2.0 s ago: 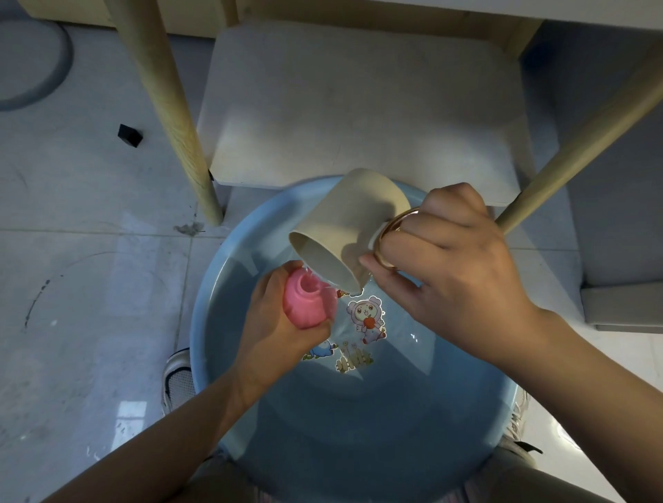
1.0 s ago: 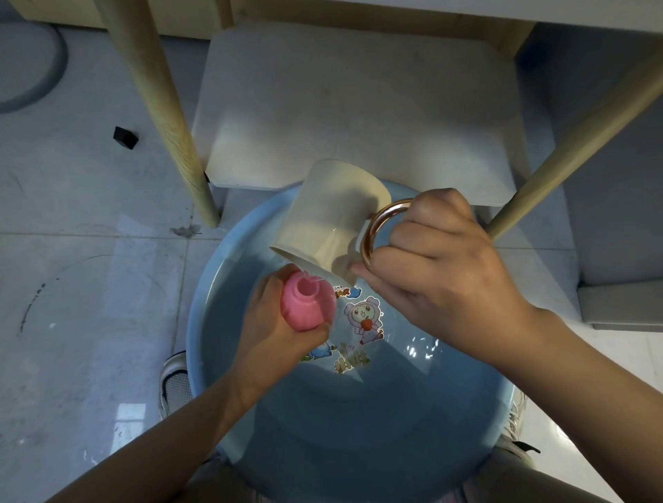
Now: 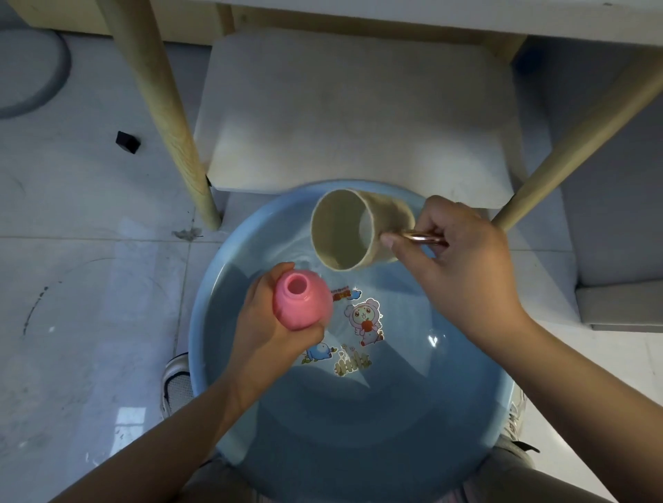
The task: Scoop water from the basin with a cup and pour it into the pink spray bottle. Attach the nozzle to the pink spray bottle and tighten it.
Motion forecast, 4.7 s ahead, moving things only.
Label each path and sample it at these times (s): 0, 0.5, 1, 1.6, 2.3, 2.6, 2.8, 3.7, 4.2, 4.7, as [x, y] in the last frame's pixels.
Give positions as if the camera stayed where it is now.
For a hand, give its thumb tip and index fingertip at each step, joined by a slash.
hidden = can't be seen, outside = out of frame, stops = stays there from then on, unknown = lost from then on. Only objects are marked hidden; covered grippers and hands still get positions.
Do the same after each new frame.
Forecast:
beige cup with copper ring handle: [359, 229] [406, 283] hidden hidden hidden hidden hidden hidden hidden hidden
pink spray bottle: [302, 301] [281, 312] hidden hidden hidden hidden hidden hidden hidden [54, 158]
left hand: [329, 327]/[298, 267] [316, 359]/[291, 249] unknown
right hand: [382, 232]/[421, 246] [429, 224]/[484, 238] unknown

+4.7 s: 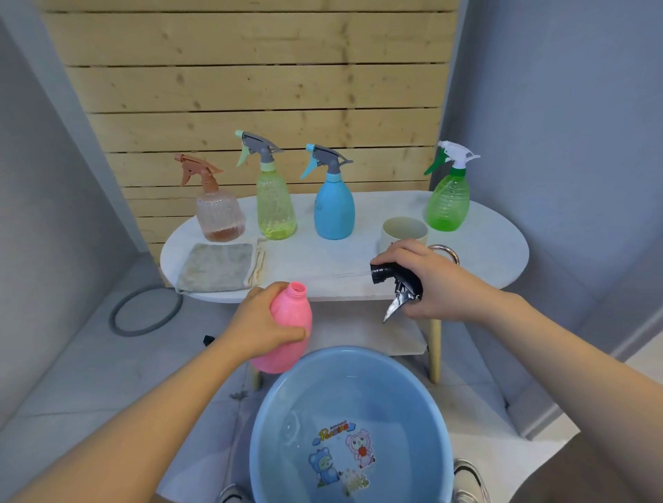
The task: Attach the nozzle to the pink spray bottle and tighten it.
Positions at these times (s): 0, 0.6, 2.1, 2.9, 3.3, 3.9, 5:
pink spray bottle: [284, 330] [285, 331] [327, 332] [331, 339] [332, 327] [335, 334] [334, 307]
black spray nozzle: [401, 284] [408, 288] [319, 256] [347, 273] [338, 257] [315, 257] [319, 234]
left hand: [303, 329]/[296, 284] [308, 330]/[300, 288] [345, 328]/[335, 289] [348, 338]/[343, 296] [346, 327]/[341, 287] [353, 329]/[349, 284] [360, 304]/[344, 264]
right hand: [405, 305]/[372, 262] [415, 309]/[378, 267] [319, 267]/[309, 232] [327, 270]/[358, 254] [356, 273]/[341, 269] [326, 294]/[332, 283] [324, 266]/[325, 263]

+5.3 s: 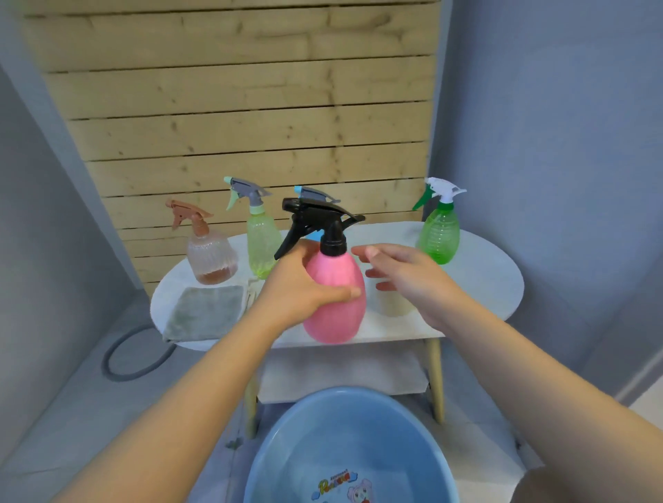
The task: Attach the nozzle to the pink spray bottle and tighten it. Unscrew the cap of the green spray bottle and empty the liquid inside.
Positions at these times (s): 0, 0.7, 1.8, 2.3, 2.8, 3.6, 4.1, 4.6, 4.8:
pink spray bottle: [334, 296] [390, 221] [383, 240] stops
black spray nozzle: [319, 219] [383, 171] [377, 194] stops
green ribbed spray bottle: [439, 235] [439, 235] [435, 232] [444, 227] [375, 363] [364, 341] [374, 326] [418, 358] [415, 358]
white and green spray nozzle: [442, 190] [442, 190] [439, 192] [449, 152] [328, 273] [302, 312] [314, 323] [250, 304] [247, 313]
left hand: [361, 291]/[335, 247] [404, 211]/[395, 188] [419, 229]/[416, 240] [419, 197]/[421, 186] [331, 269]/[336, 247] [273, 309]/[294, 289] [304, 307]/[306, 289] [233, 296]/[242, 296] [228, 312]/[237, 311]
right hand: [361, 252]/[347, 253] [413, 209]/[401, 195] [418, 234]/[448, 220] [430, 214]/[453, 203] [374, 348]/[341, 332] [353, 366]/[338, 303] [372, 355]/[354, 299] [386, 358]/[395, 310] [383, 355]/[395, 313]

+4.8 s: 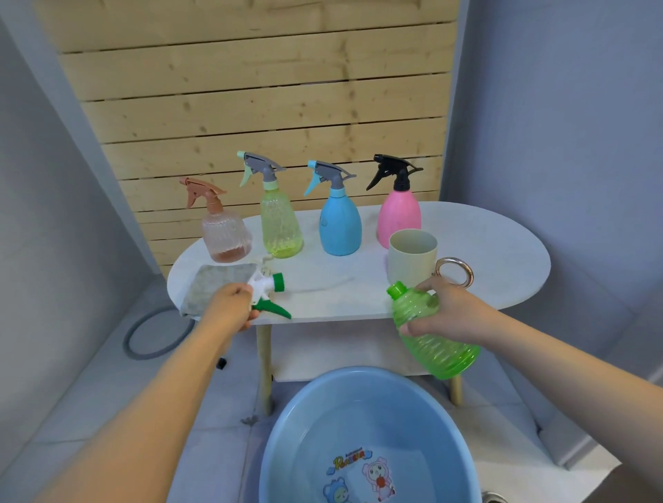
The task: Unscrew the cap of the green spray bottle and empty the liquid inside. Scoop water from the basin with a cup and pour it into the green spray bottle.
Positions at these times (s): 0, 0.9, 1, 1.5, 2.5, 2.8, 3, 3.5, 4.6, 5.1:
beige cup with copper ring handle: [412, 257] [412, 257] [412, 257] [404, 261] [367, 436] [368, 419] [367, 437] [357, 453] [366, 402] [369, 401]
green ribbed spray bottle: [435, 332] [356, 308] [348, 303] [334, 303] [314, 436] [326, 434] [318, 428] [314, 434] [334, 436] [337, 437]
white and green spray nozzle: [262, 288] [300, 289] [300, 289] [300, 289] [300, 289] hidden hidden hidden hidden hidden
left hand: [243, 286]/[252, 286] [378, 324]/[350, 272] [368, 316]/[348, 273] [358, 317]/[331, 278] [335, 454]/[317, 408] [343, 462]/[320, 416] [339, 443]/[315, 420] [332, 452]/[312, 430] [348, 456]/[329, 411] [351, 458]/[332, 412]
right hand: [401, 328]/[414, 288] [352, 294]/[355, 273] [385, 265]/[390, 252] [440, 260]/[438, 276] [373, 418]/[381, 428] [409, 470]/[397, 457] [391, 479]/[385, 471] [380, 441]/[387, 453] [384, 394]/[406, 409] [384, 396]/[406, 411]

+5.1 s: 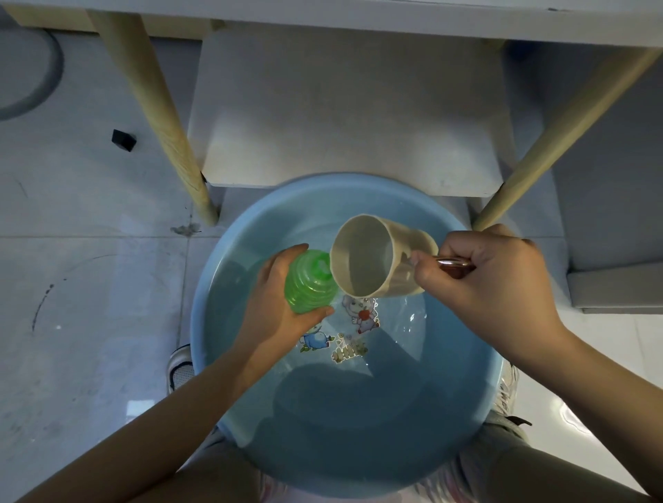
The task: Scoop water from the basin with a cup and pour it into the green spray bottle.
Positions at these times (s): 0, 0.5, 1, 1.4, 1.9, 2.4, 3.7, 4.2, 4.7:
beige cup with copper ring handle: [381, 257] [385, 255] [388, 251] [390, 245] [390, 241] [385, 236] [370, 226] [382, 237] [369, 266]
green ribbed spray bottle: [311, 282] [312, 282] [313, 283] [315, 285] [317, 285] [318, 287] [319, 288] [308, 285] [288, 279]
left hand: [330, 310]/[305, 247] [330, 308]/[308, 246] [330, 309]/[309, 249] [331, 312]/[312, 253] [332, 313]/[314, 255] [336, 315]/[317, 254] [340, 314]/[314, 260] [326, 314]/[300, 256] [316, 302]/[280, 253]
right hand: [416, 253]/[453, 284] [422, 252]/[456, 283] [421, 246]/[452, 279] [419, 241]/[450, 274] [413, 239]/[440, 268] [406, 240]/[429, 267] [391, 246]/[427, 280] [412, 230]/[434, 258] [393, 308]/[388, 302]

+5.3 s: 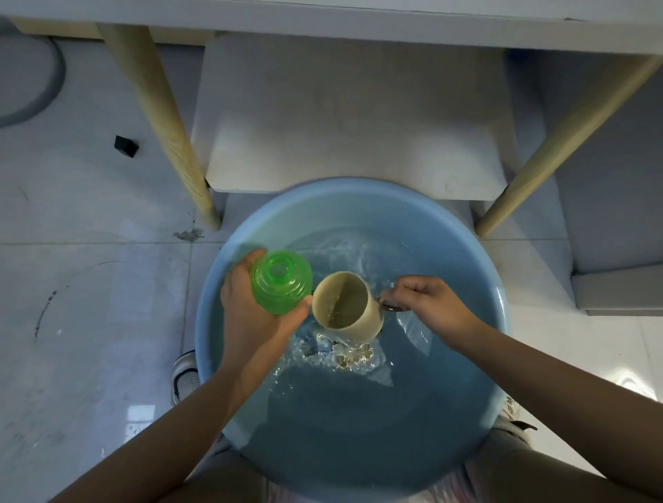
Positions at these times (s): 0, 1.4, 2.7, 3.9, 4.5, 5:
beige cup with copper ring handle: [348, 308] [368, 250] [367, 234] [350, 232] [365, 231] [393, 273]
green ribbed spray bottle: [282, 282] [309, 294] [310, 296] [313, 297] [312, 297] [300, 291]
left hand: [312, 299]/[267, 253] [329, 320]/[308, 263] [330, 319]/[310, 262] [332, 319]/[310, 271] [331, 321]/[304, 260] [327, 318]/[297, 263]
right hand: [380, 292]/[401, 308] [401, 247]/[430, 270] [390, 242]/[416, 263] [374, 256]/[412, 283] [396, 234]/[421, 262] [405, 276]/[413, 290]

